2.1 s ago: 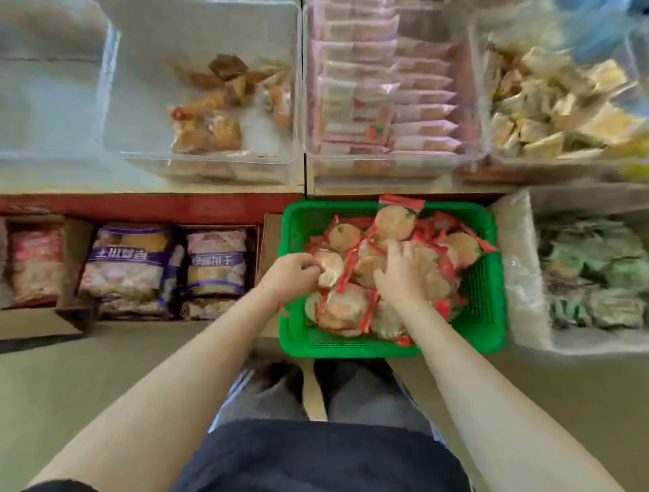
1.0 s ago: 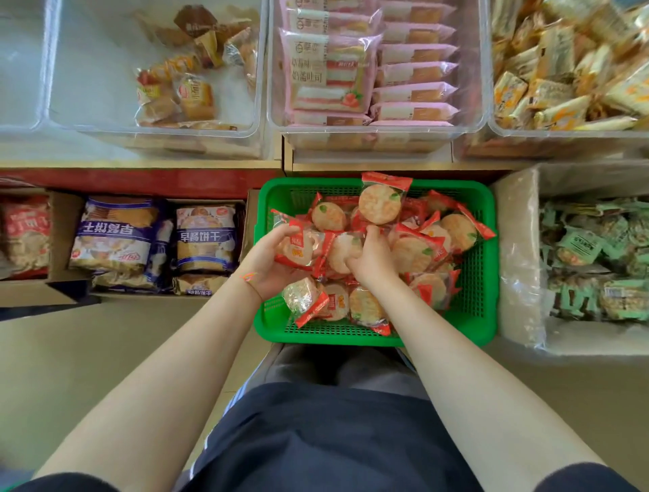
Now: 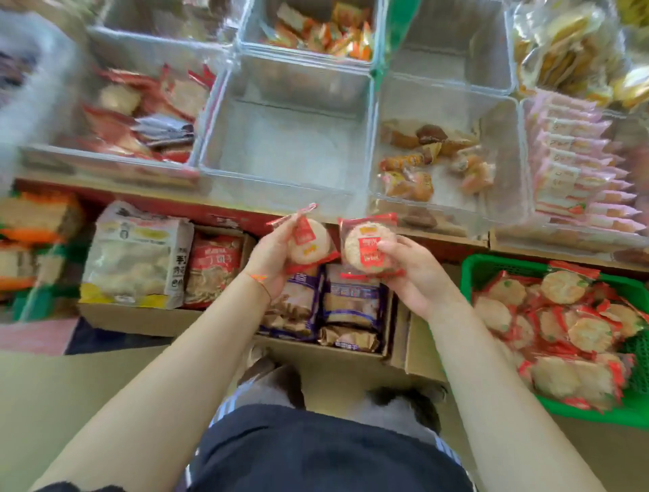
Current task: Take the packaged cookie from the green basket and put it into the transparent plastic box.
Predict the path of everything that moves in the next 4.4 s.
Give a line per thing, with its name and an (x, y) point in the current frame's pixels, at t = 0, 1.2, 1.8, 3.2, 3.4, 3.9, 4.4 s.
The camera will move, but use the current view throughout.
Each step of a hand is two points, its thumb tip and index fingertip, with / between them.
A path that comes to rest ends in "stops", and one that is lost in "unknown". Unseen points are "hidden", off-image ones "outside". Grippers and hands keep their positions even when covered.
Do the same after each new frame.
round cookie in red-edged wrapper: (308, 241) (260, 137) (257, 186) stops
round cookie in red-edged wrapper: (368, 248) (310, 123) (274, 168) (251, 177) stops
round cookie in red-edged wrapper: hidden hidden hidden hidden (616, 335) (603, 336) (621, 322)
left hand: (301, 217)/(313, 220) (262, 137)/(246, 129) (238, 165)/(247, 176) (432, 248)/(433, 248) (502, 291)/(500, 289) (568, 331)/(553, 313) (592, 308)/(558, 308)
right hand: (375, 248)/(367, 239) (310, 124)/(319, 116) (283, 171)/(278, 160) (481, 266)/(470, 264) (542, 302)/(532, 298) (588, 338)/(585, 327) (592, 322)/(609, 308)

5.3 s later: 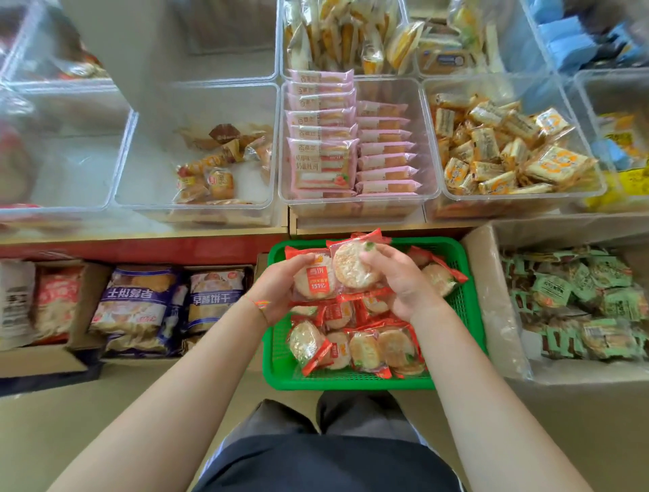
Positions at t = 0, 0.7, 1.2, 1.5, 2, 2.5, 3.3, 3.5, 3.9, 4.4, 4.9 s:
round cookie in red-edged wrapper: (314, 276) (9, 254) outside outside outside (47, 174) (72, 216) (70, 213) (68, 209) (60, 206) (60, 206)
round cookie in red-edged wrapper: (356, 264) (3, 288) outside outside (23, 171) (60, 212) (77, 219) (75, 217) (63, 212) stops
left hand: (314, 259)/(322, 265) (4, 243)/(33, 241) outside outside outside (45, 175)/(43, 172) (56, 203)/(69, 211) (52, 199)/(68, 206) (45, 195)/(65, 204) (125, 202)/(133, 210) (310, 315)/(310, 319)
right hand: (357, 257)/(358, 251) (33, 285)/(72, 257) outside/(33, 208) (27, 166)/(46, 167) (50, 176)/(51, 166) (74, 205)/(81, 211) (71, 201)/(87, 207) (66, 194)/(88, 203) (61, 191)/(78, 198) (159, 226)/(149, 232) (343, 322)/(350, 312)

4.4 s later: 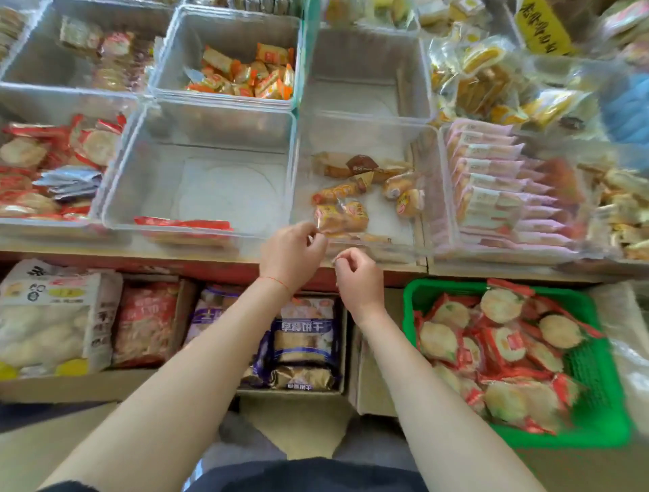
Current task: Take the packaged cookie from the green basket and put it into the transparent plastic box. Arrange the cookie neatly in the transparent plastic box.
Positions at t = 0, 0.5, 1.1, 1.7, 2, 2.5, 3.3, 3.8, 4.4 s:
round cookie in red-edged wrapper: hidden (463, 394) (466, 400) (430, 390) (414, 394) (396, 395) (332, 326) (142, 244) (193, 210)
round cookie in red-edged wrapper: hidden hidden hidden (455, 399) (443, 393) (425, 375) (370, 334) (204, 251) (225, 178)
left hand: (316, 233)/(316, 242) (468, 363)/(458, 365) (472, 375)/(462, 369) (439, 375)/(427, 368) (420, 374)/(412, 375) (392, 363)/(391, 374) (341, 308)/(362, 315) (115, 250)/(114, 239) (171, 231)/(180, 207)
right hand: (340, 260)/(332, 267) (484, 369)/(481, 358) (502, 355)/(494, 353) (468, 388)/(454, 385) (447, 399)/(436, 370) (420, 380)/(432, 389) (362, 339)/(374, 318) (200, 258)/(204, 254) (229, 177)/(230, 175)

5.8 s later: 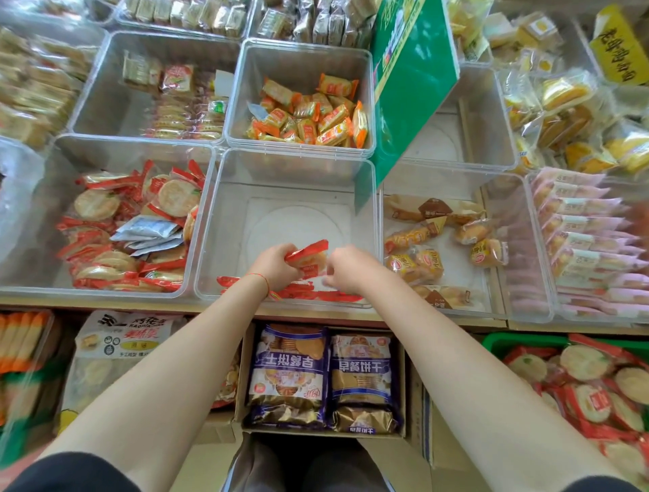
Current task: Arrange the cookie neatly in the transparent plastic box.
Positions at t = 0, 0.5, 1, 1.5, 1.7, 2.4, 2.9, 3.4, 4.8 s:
round cookie in red-edged wrapper: (309, 260) (324, 261) (325, 283) (331, 267) stops
round cookie in red-edged wrapper: hidden hidden hidden hidden hidden (517, 390) (535, 400) (565, 390) (235, 278)
round cookie in red-edged wrapper: hidden hidden hidden hidden hidden (574, 420) (626, 402) outside (299, 312)
left hand: (300, 272)/(301, 262) (303, 278)/(304, 265) (297, 278)/(300, 277) (371, 341)/(374, 345) (434, 369)/(437, 376) (532, 424)/(520, 380) (533, 388)/(515, 379) (554, 373)/(558, 376) (228, 289)/(221, 270)
right hand: (327, 275)/(332, 274) (340, 255)/(329, 254) (343, 284)/(338, 287) (408, 346)/(396, 350) (470, 373)/(455, 373) (541, 424)/(531, 385) (577, 396)/(576, 385) (623, 390)/(588, 376) (311, 307)/(318, 289)

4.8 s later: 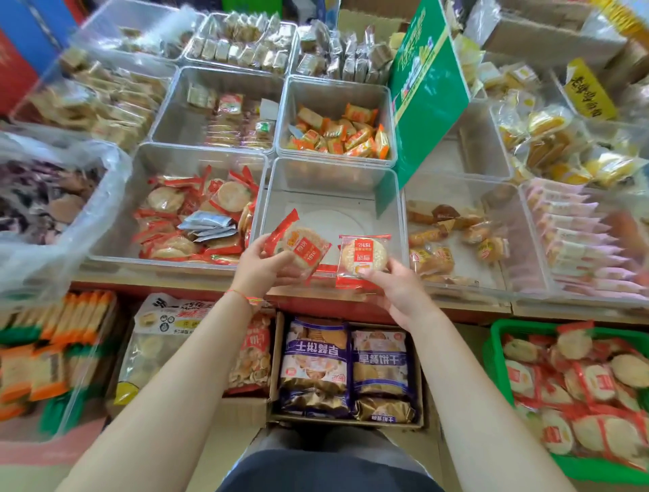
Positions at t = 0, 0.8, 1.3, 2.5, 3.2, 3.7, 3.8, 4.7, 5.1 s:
round cookie in red-edged wrapper: (300, 246) (296, 255) (291, 248) (310, 260) (300, 258) (292, 257) stops
round cookie in red-edged wrapper: (363, 259) (355, 221) (297, 253) (323, 264) (323, 264) (323, 264) (323, 264) hidden hidden
round cookie in red-edged wrapper: hidden hidden hidden hidden hidden hidden hidden (515, 383) (540, 374)
left hand: (293, 256)/(288, 241) (281, 240)/(290, 243) (278, 245)/(281, 243) (321, 258)/(312, 257) (312, 249)/(311, 246) (432, 277)/(421, 289) (471, 305)/(459, 316) (536, 398)/(535, 403) (543, 391)/(533, 396)
right hand: (359, 270)/(362, 260) (365, 226)/(365, 222) (294, 249)/(290, 247) (369, 270)/(362, 273) (328, 247)/(327, 256) (442, 305)/(435, 314) (479, 331)/(470, 338) (527, 402)/(525, 371) (552, 378)/(548, 366)

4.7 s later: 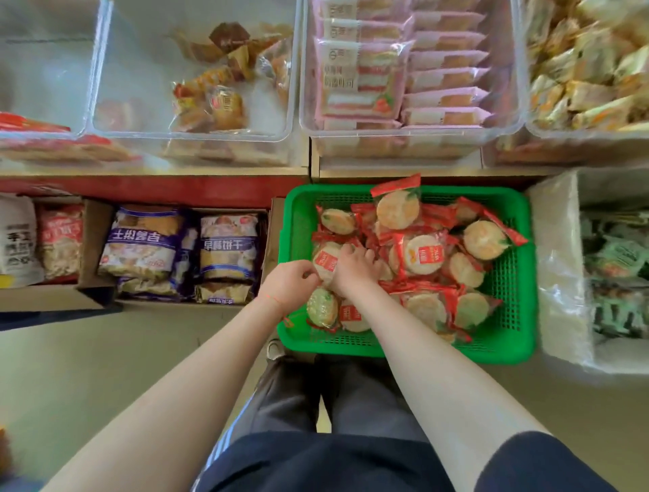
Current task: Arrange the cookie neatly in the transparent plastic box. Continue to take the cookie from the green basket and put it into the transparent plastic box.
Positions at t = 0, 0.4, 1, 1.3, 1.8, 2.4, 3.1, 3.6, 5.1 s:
round cookie in red-edged wrapper: (329, 261) (338, 248) (297, 268) (281, 274) (248, 209) outside outside outside (64, 126)
round cookie in red-edged wrapper: hidden hidden (343, 265) (338, 265) (278, 229) (45, 97) outside (68, 123) (84, 120)
left hand: (312, 275)/(318, 280) (331, 266)/(326, 273) (303, 270)/(299, 271) (285, 276)/(282, 268) (255, 206)/(273, 204) outside outside outside (45, 106)/(68, 127)
right hand: (332, 280)/(349, 248) (348, 251)/(357, 238) (312, 303)/(325, 293) (343, 260)/(351, 266) (283, 223)/(300, 196) (47, 104)/(62, 103) outside (73, 127)/(76, 127) (77, 118)/(91, 120)

